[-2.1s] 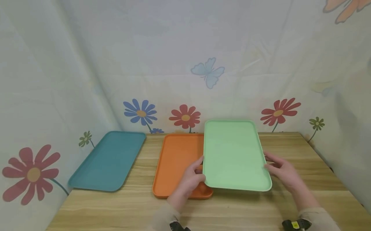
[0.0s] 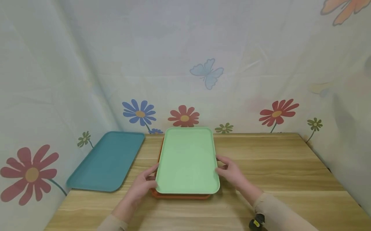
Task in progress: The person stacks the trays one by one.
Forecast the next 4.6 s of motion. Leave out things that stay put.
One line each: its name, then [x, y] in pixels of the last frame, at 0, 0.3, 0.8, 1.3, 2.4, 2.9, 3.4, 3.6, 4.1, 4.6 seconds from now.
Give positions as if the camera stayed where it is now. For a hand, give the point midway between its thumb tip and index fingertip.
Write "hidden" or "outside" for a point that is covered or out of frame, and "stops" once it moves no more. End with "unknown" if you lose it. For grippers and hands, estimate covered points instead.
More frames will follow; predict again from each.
left hand: [156, 172] [154, 173] [152, 173] [151, 174] [150, 174] [150, 175] [151, 176] [151, 176] [144, 169] [130, 165]
right hand: [211, 161] [209, 162] [207, 163] [206, 163] [206, 165] [206, 165] [206, 165] [206, 164] [192, 160] [173, 167]

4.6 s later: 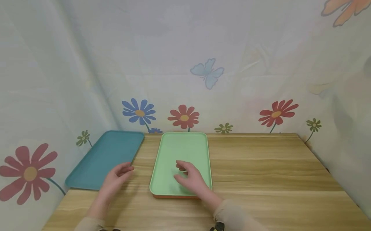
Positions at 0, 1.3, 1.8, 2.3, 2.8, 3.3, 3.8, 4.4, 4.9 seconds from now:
left hand: [130, 165] [93, 164] [83, 164] [78, 165] [77, 167] [78, 170] [78, 173] [80, 175] [80, 176]
right hand: [173, 166] [134, 178] [126, 180] stops

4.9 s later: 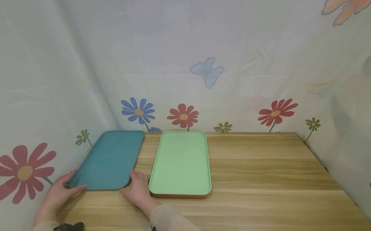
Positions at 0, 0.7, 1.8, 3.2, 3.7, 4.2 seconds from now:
teal tray: [110, 159] [111, 160] [110, 160] [120, 151] [130, 149] [140, 147]
left hand: [80, 175] [79, 177] [76, 177] [87, 169] [98, 167] [108, 165]
right hand: [124, 177] [127, 175] [127, 172] [141, 165] [153, 162] [163, 160]

